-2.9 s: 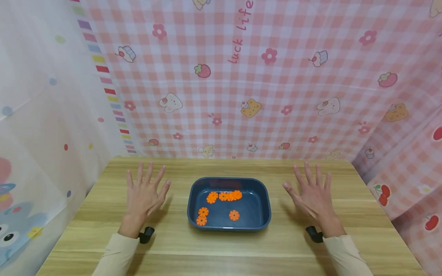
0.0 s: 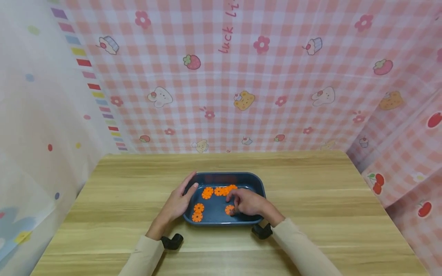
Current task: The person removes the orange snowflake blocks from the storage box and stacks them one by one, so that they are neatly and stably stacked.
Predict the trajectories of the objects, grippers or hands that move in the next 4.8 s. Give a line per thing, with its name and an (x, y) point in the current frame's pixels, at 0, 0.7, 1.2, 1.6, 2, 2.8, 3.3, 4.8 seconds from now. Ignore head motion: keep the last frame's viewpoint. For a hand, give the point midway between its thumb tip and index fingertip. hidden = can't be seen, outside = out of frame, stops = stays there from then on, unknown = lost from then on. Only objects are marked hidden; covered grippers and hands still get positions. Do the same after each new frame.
orange snowflake block: (230, 210) (230, 210) (229, 208) (230, 203) (242, 189) (277, 181) (283, 185) (284, 189)
right hand: (227, 203) (228, 206) (228, 203) (228, 197) (241, 184) (274, 177) (281, 180) (281, 183)

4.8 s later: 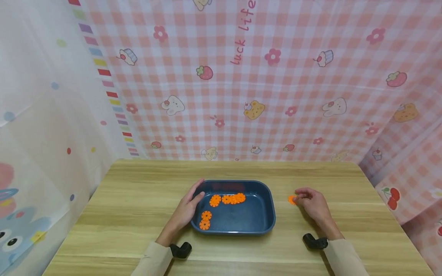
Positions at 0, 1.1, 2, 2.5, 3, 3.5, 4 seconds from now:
right hand: (290, 192) (252, 178) (237, 193) (238, 195) (234, 198) (237, 199) (239, 201)

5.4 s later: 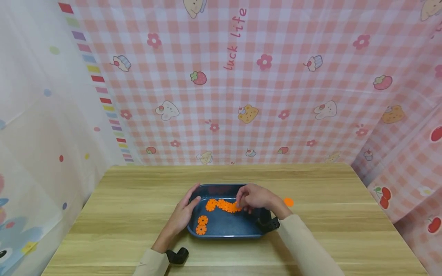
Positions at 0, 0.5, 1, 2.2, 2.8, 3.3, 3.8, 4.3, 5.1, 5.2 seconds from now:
orange snowflake block: (236, 207) (244, 198) (259, 190) (284, 194) (291, 198) stops
right hand: (238, 201) (243, 192) (255, 185) (278, 191) (285, 195) (284, 196) stops

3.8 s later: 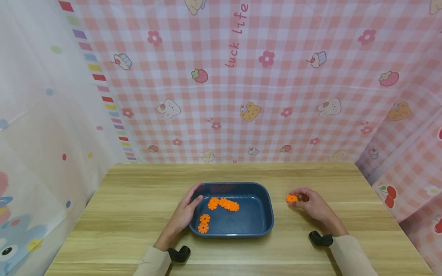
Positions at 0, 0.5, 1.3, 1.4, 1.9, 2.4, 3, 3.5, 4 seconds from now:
right hand: (285, 195) (285, 196) (285, 197) (285, 197) (285, 197) (284, 192) (257, 180) (233, 189) (231, 200)

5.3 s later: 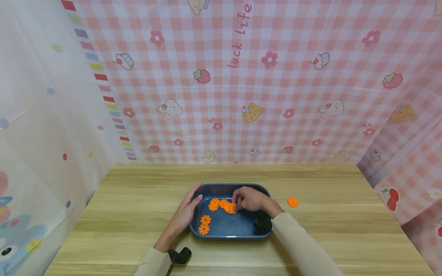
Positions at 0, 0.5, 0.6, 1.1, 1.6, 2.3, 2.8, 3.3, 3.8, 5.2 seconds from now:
orange snowflake block: (233, 209) (231, 208) (231, 208) (232, 208) (234, 199) (255, 188) (274, 187) (289, 192) (296, 195) (293, 200)
right hand: (232, 203) (231, 203) (231, 203) (232, 201) (234, 194) (250, 182) (269, 185) (284, 189) (290, 192) (286, 197)

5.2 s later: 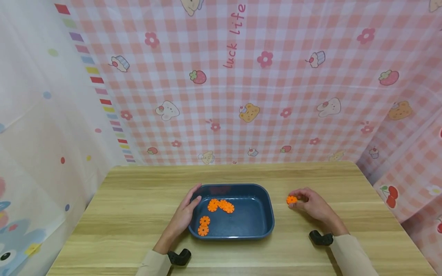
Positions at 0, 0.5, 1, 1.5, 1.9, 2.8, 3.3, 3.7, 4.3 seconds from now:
right hand: (285, 197) (286, 197) (285, 198) (285, 197) (283, 189) (237, 182) (224, 195) (225, 201) (228, 203)

